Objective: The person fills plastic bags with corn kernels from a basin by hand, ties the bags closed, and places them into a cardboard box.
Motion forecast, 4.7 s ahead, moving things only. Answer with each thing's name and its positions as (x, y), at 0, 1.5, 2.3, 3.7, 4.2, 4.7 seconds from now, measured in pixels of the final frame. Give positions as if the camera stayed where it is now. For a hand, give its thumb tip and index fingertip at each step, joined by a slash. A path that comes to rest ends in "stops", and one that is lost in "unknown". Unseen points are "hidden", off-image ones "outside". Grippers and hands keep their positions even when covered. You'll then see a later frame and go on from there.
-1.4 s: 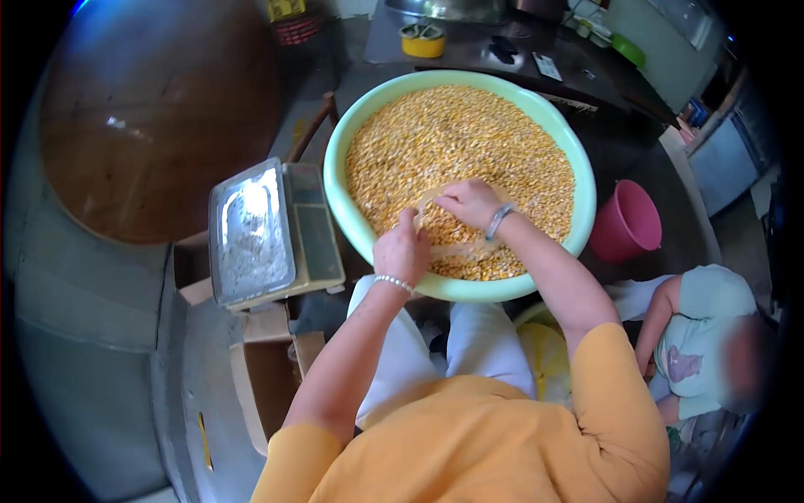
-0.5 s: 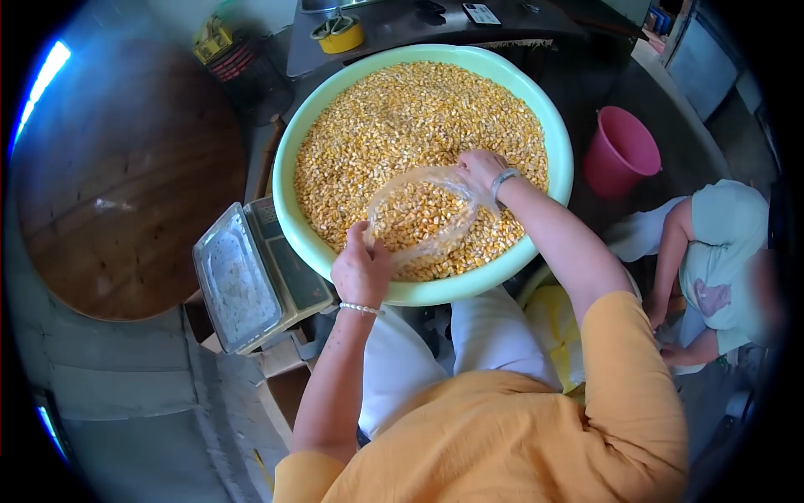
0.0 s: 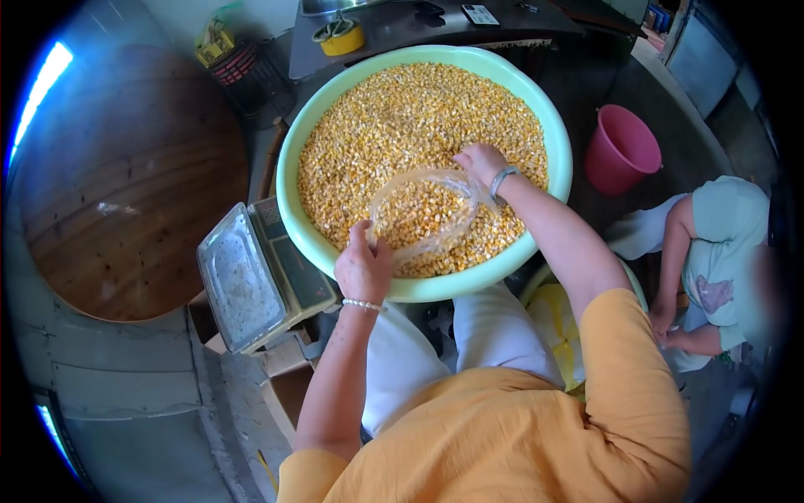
right hand: (456, 156)/(467, 164) (388, 198)/(397, 204) (492, 154)/(492, 147) (443, 141)/(456, 154) (415, 165)/(411, 169) (462, 167)/(465, 160)

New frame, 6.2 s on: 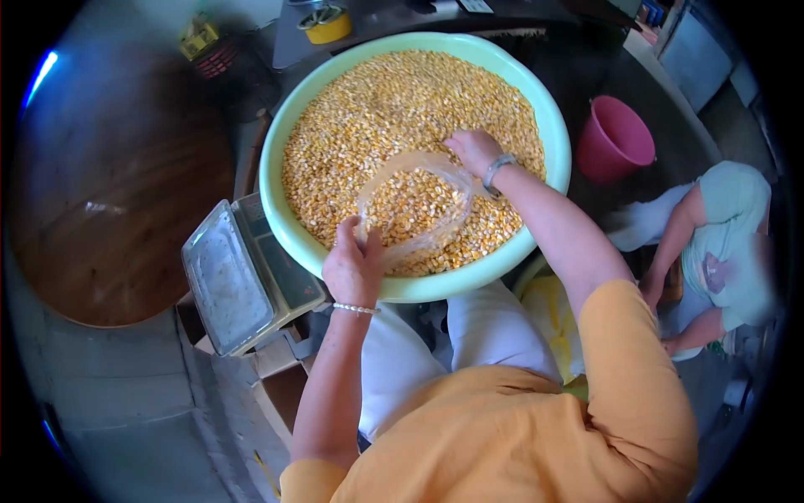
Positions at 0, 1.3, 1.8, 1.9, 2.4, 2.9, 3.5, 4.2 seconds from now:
clear plastic bag of corn kernels: (413, 206) (415, 205) (415, 205) (414, 204) (414, 212) (414, 206) (403, 221) (397, 235)
left hand: (373, 233)/(356, 222) (371, 242)/(357, 224) (370, 241)/(355, 221) (366, 241)/(348, 218) (376, 249)/(362, 230) (368, 242)/(362, 236) (337, 216)/(339, 218) (387, 206)/(368, 189)
right hand: (444, 145)/(455, 150) (466, 141)/(464, 142) (447, 142)/(451, 138) (440, 133)/(443, 128) (465, 194)/(472, 190) (438, 150)/(424, 141) (442, 149)/(447, 162) (392, 192)/(376, 182)

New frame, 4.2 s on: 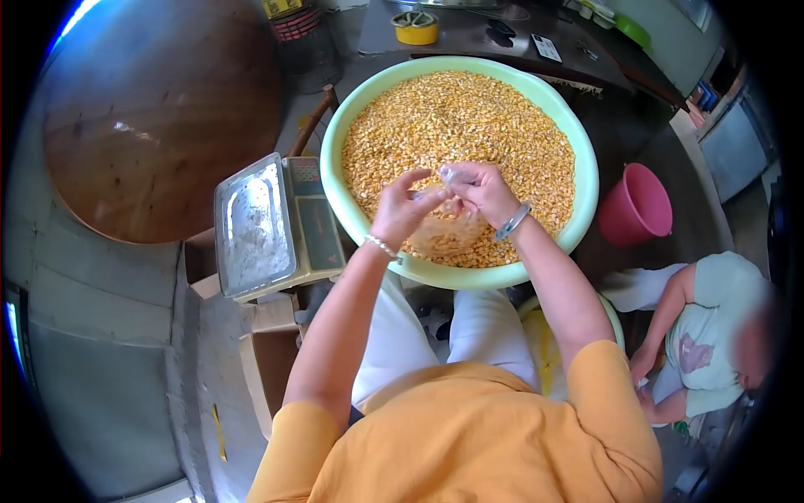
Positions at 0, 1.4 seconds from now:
left hand: (446, 195)/(430, 178) (404, 213)/(399, 195)
right hand: (451, 186)/(439, 174) (469, 171)/(461, 180)

